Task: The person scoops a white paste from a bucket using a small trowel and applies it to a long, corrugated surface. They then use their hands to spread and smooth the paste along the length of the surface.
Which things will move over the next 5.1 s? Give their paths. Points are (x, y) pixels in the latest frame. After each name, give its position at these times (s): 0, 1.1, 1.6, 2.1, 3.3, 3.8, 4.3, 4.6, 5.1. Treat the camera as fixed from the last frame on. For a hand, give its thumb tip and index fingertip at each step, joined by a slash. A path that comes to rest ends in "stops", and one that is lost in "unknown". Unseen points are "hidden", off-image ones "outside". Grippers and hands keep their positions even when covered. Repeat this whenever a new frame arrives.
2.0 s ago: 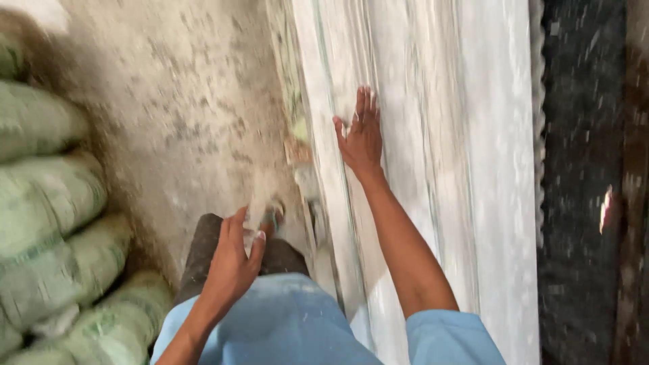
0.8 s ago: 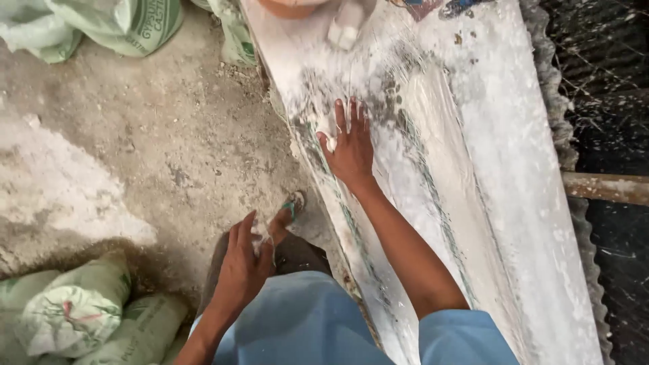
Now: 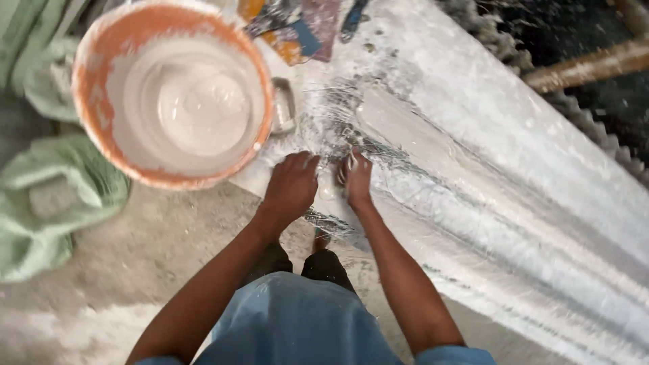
left hand: (314, 178)/(317, 159) (304, 169)/(329, 171) (408, 225)/(422, 223) (509, 279)/(514, 273) outside outside outside outside outside
right hand: (355, 149)/(340, 172) (379, 233)/(404, 221) (439, 265)/(462, 259) (532, 321)/(550, 313) outside outside outside outside outside

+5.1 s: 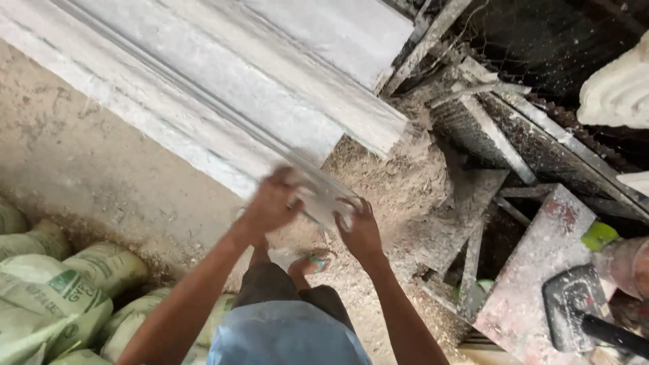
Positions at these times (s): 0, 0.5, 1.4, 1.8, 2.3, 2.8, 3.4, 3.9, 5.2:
left hand: (301, 205)/(305, 192) (336, 226)/(353, 207) (318, 196)/(311, 189) (334, 229)/(329, 204) (329, 226)/(328, 204) (309, 233)/(319, 223) (267, 214)/(269, 193) (153, 135)/(157, 121) outside
right hand: (344, 215)/(340, 206) (355, 208)/(353, 204) (339, 215)/(340, 195) (341, 216)/(341, 197) (342, 215)/(341, 196) (342, 219)/(344, 198) (281, 192)/(272, 163) (166, 117)/(154, 85) outside

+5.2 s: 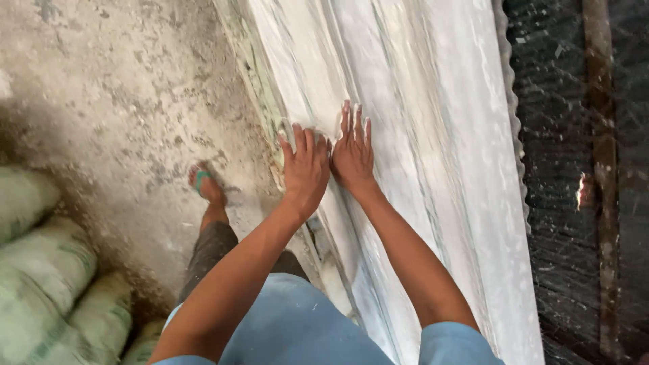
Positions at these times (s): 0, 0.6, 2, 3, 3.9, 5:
left hand: (323, 156)/(318, 147) outside outside outside outside (455, 265)/(458, 270)
right hand: (327, 145)/(344, 112) outside outside outside outside (440, 306)/(456, 303)

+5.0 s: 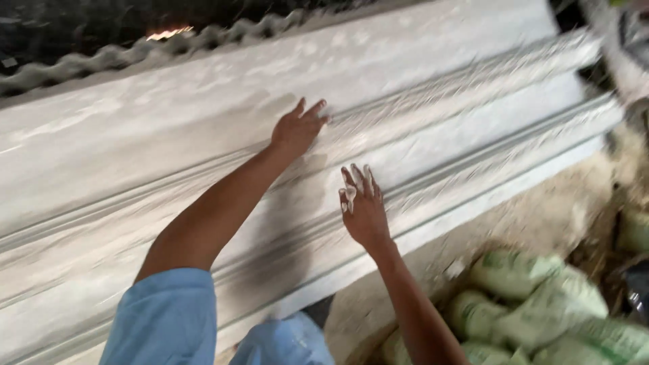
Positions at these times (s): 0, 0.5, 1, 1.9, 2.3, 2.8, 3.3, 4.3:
left hand: (313, 135)/(321, 125) (450, 86)/(455, 77) (529, 36)/(529, 34) (590, 44)/(593, 43) (580, 48)/(579, 48) (595, 53)/(585, 44) (590, 71)/(581, 64) (593, 74)/(568, 70)
right hand: (341, 193)/(341, 168) (482, 114)/(483, 104) (582, 57)/(588, 40) (595, 46)/(581, 46) (589, 45)/(580, 38) (571, 56)/(562, 49) (570, 60)/(557, 51) (571, 62)/(558, 55)

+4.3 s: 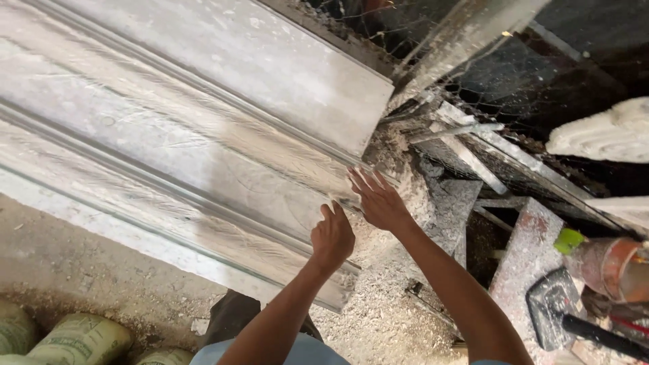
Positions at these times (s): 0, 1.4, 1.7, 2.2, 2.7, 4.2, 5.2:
left hand: (342, 228)/(335, 204) outside outside outside outside outside (89, 86)/(93, 63)
right hand: (359, 206)/(353, 186) outside outside outside outside outside (151, 107)/(167, 82)

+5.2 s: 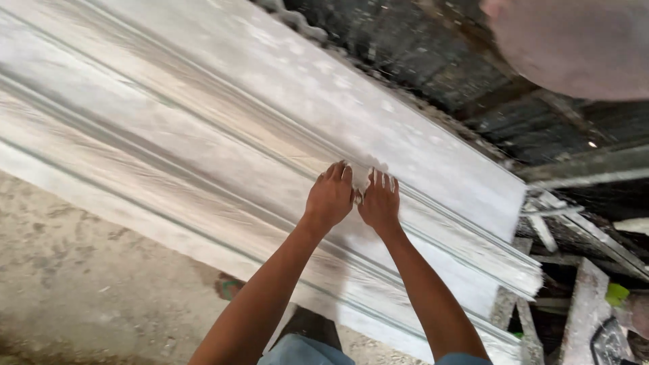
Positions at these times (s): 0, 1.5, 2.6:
left hand: (352, 189)/(348, 169) (328, 271)/(310, 250) outside
right hand: (357, 194)/(371, 174) (371, 211)/(373, 189) outside

